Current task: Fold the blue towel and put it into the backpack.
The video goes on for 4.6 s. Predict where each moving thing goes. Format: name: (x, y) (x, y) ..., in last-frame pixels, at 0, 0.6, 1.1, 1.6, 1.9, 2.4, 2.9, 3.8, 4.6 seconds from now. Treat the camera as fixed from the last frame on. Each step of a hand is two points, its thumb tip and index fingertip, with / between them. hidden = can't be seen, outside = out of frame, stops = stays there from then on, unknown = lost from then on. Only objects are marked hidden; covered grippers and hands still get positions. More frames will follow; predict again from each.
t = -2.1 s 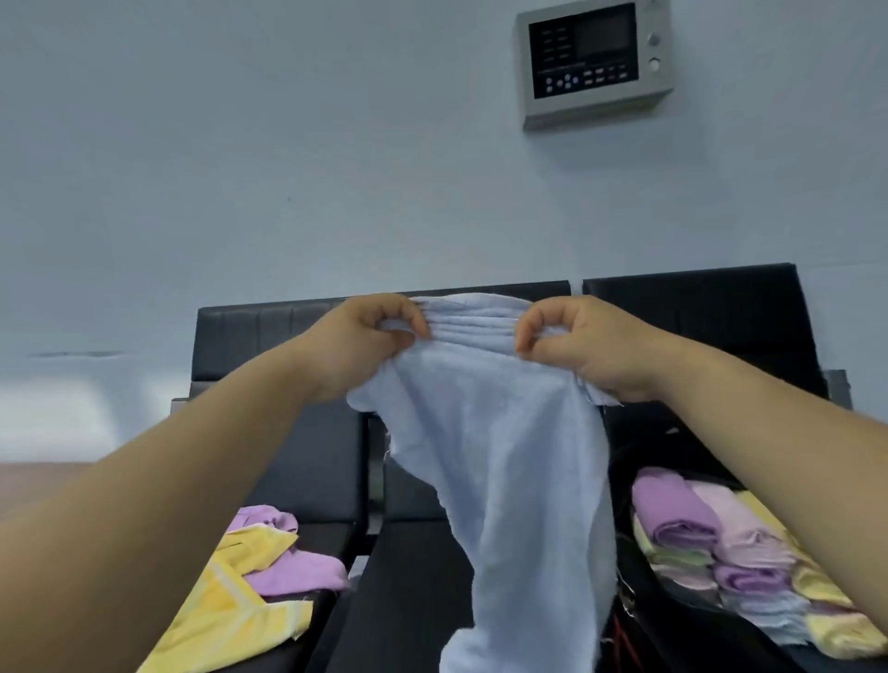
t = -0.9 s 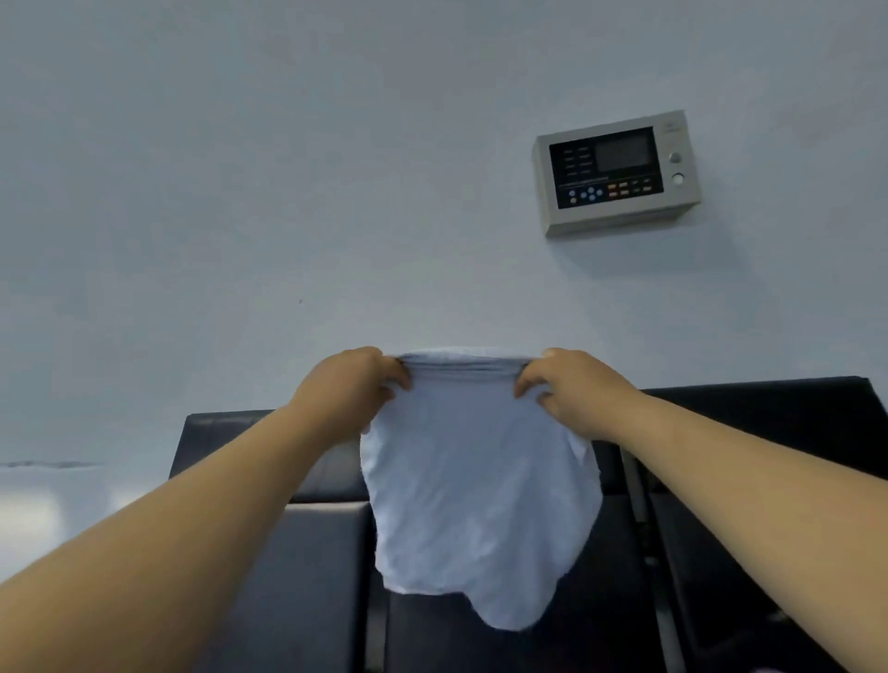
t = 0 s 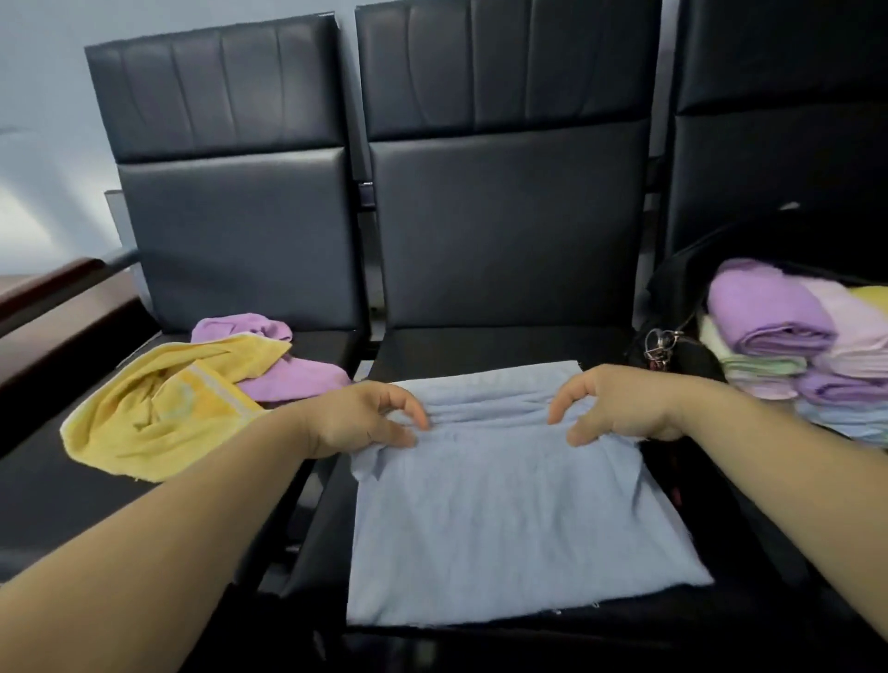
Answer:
light blue towel: (511, 500) (515, 538) (515, 536) (515, 535) (515, 536) (513, 540) (513, 536) (511, 535) (497, 488)
left hand: (408, 442)/(420, 432) (398, 484)/(411, 474) (382, 430)/(391, 418) (378, 452)/(373, 452) (369, 457)/(357, 455) (366, 443)/(371, 455) (376, 407)/(379, 405) (370, 410)/(366, 412) (278, 339)/(306, 332)
right hand: (570, 445)/(552, 425) (560, 477)/(542, 456) (558, 452)/(553, 441) (554, 455)/(555, 449) (566, 465)/(560, 455) (570, 460)/(566, 453) (595, 400)/(585, 398) (594, 404)/(577, 391) (610, 295)/(609, 281)

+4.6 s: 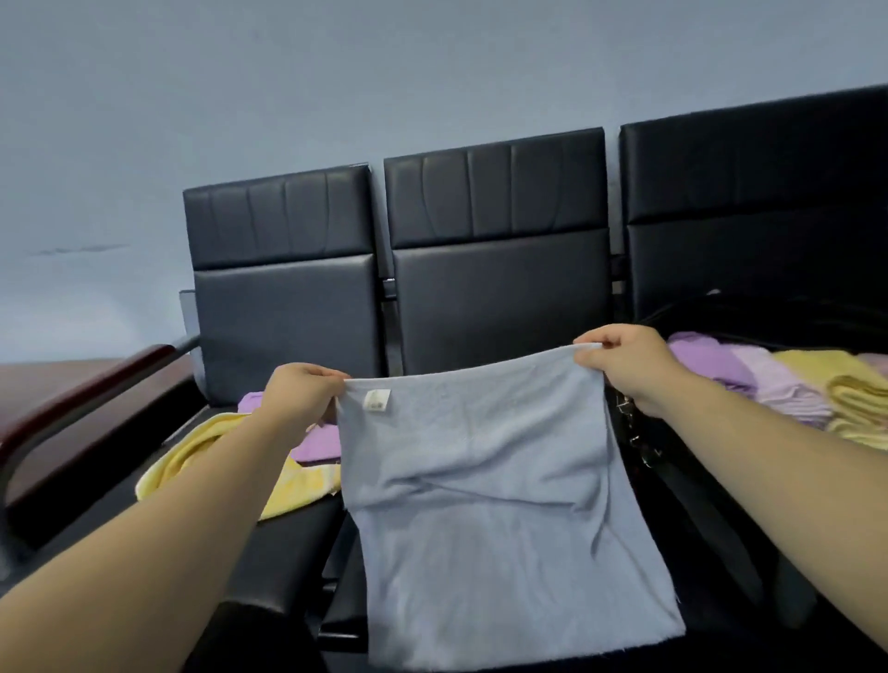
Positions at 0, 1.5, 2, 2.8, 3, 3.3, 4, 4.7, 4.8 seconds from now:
light blue towel: (499, 511) (486, 372) (492, 492) (504, 501) (508, 495) (506, 484) (514, 493) (510, 502) (511, 508)
left hand: (333, 397)/(353, 392) (363, 365)/(379, 359) (365, 450)/(378, 447) (477, 482)/(483, 458) (479, 483)/(469, 460) (498, 565)/(510, 539) (452, 489)/(456, 484) (449, 437)/(451, 429) (457, 451)/(457, 436)
right hand: (576, 359)/(573, 349) (596, 365)/(581, 359) (590, 439)/(574, 435) (566, 521)/(551, 509) (555, 542)/(544, 524) (562, 564)/(543, 539) (566, 507)/(561, 490) (545, 432)/(546, 430) (547, 445)/(549, 435)

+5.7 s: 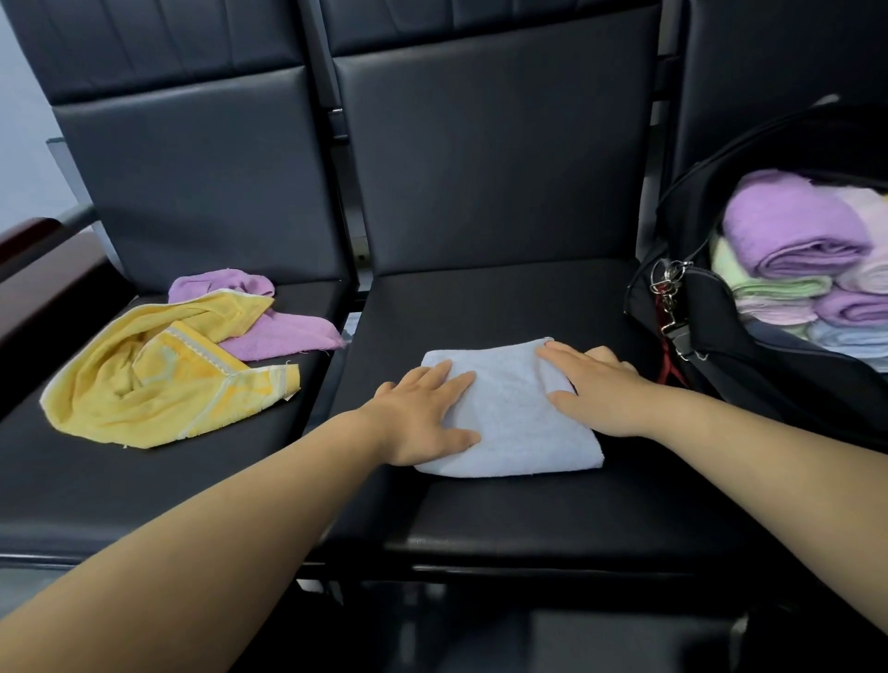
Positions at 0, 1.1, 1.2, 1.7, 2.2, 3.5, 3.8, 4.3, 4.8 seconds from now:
light blue towel: (508, 412) (518, 419) (520, 425) (521, 409) (521, 429) outside outside (873, 208) (860, 232)
left hand: (473, 432)/(468, 369) (458, 455)/(473, 407) (457, 435)/(463, 391) (458, 379)/(454, 353) (465, 387)/(478, 378) (857, 125)/outside outside (833, 139)/(883, 113) (815, 73)/(846, 81)
right hand: (560, 391)/(539, 349) (559, 407)/(548, 405) (559, 399)/(549, 394) (576, 389)/(567, 377) (557, 410)/(529, 417) outside outside outside (833, 187)/(802, 206)

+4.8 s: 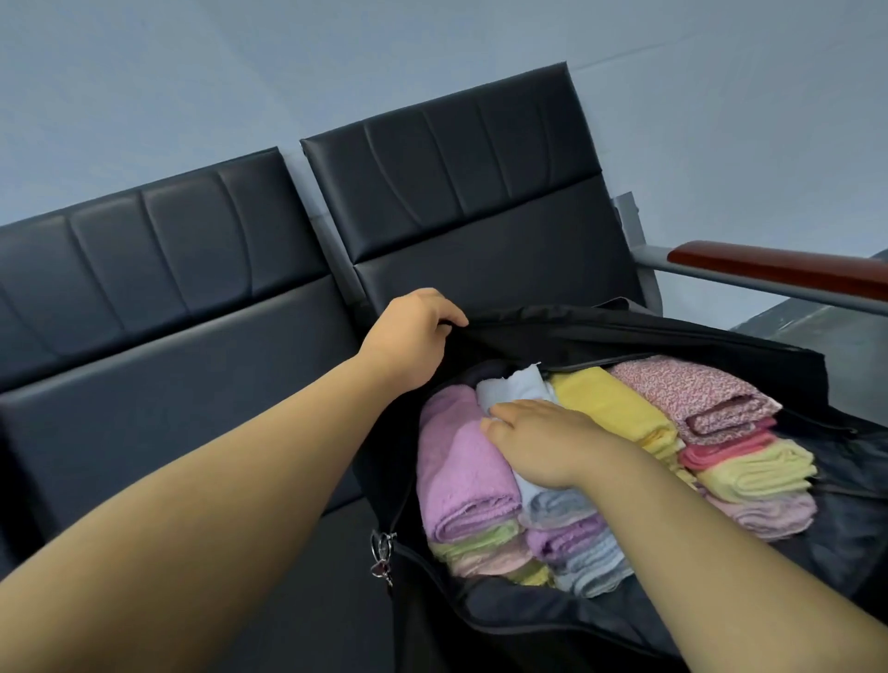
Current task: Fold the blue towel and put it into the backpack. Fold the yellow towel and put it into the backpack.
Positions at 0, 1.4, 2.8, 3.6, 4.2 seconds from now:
light blue towel: (534, 441) hidden hidden hidden (442, 550)
left hand: (435, 324)/(462, 323) outside outside outside outside
right hand: (488, 416)/(490, 420) outside outside outside outside

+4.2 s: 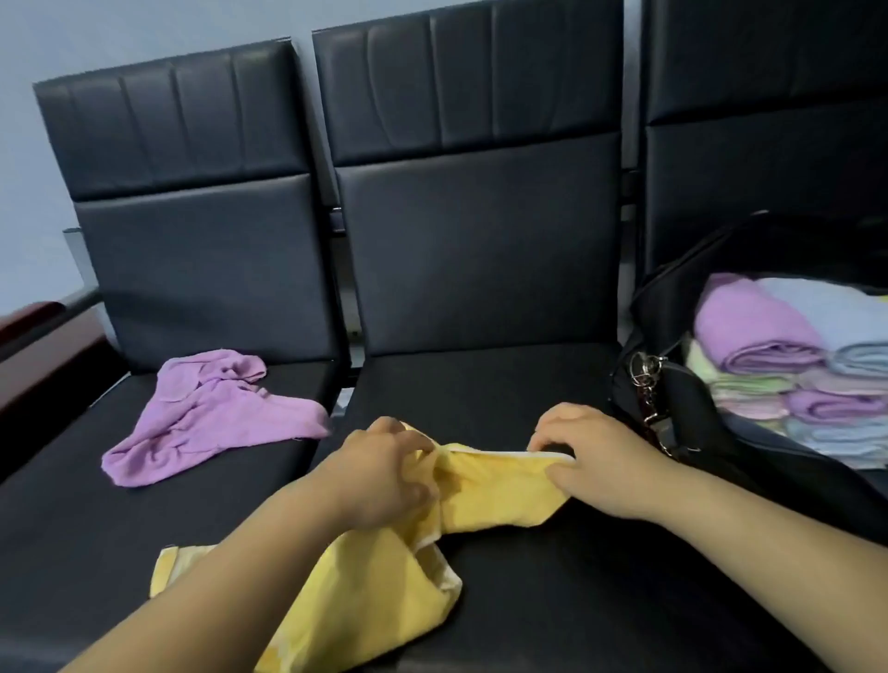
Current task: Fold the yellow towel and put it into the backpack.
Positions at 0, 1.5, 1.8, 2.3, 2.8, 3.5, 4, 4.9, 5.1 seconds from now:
yellow towel: (388, 548) (518, 466) (508, 519) (516, 502) (512, 502) (515, 490) (504, 477) hidden hidden
left hand: (436, 489)/(438, 444) (503, 403)/(516, 406) (544, 447)/(536, 421) (462, 399)/(476, 403) (439, 421)/(453, 414) (447, 417)/(459, 412) (455, 422)/(474, 429) unknown
right hand: (555, 474)/(528, 460) (566, 424)/(560, 405) (562, 416)/(562, 396) (568, 401)/(561, 405) (555, 401)/(542, 398) (525, 422)/(528, 415) (532, 410)/(526, 417) (682, 2)/outside outside

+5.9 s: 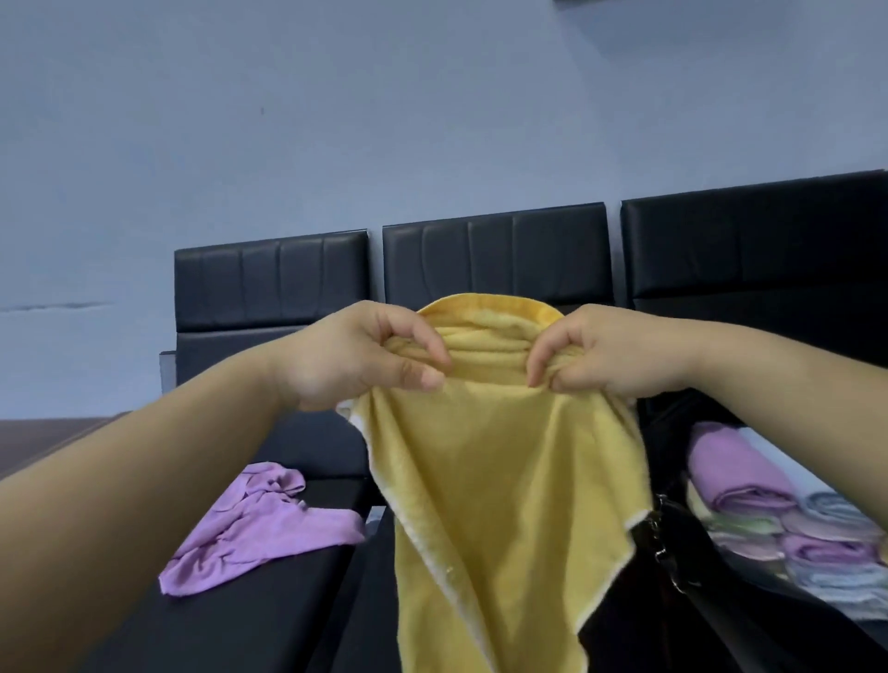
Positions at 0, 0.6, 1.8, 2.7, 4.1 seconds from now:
yellow towel: (499, 472) (468, 375) (498, 627) outside outside
left hand: (443, 391)/(448, 369) (388, 299)/(415, 298) (426, 612)/(450, 597) (467, 586)/(474, 586) (514, 565)/(505, 560)
right hand: (550, 386)/(524, 388) (519, 295)/(477, 304) (559, 605)/(533, 582) (568, 613)/(554, 587) (541, 599)/(547, 551)

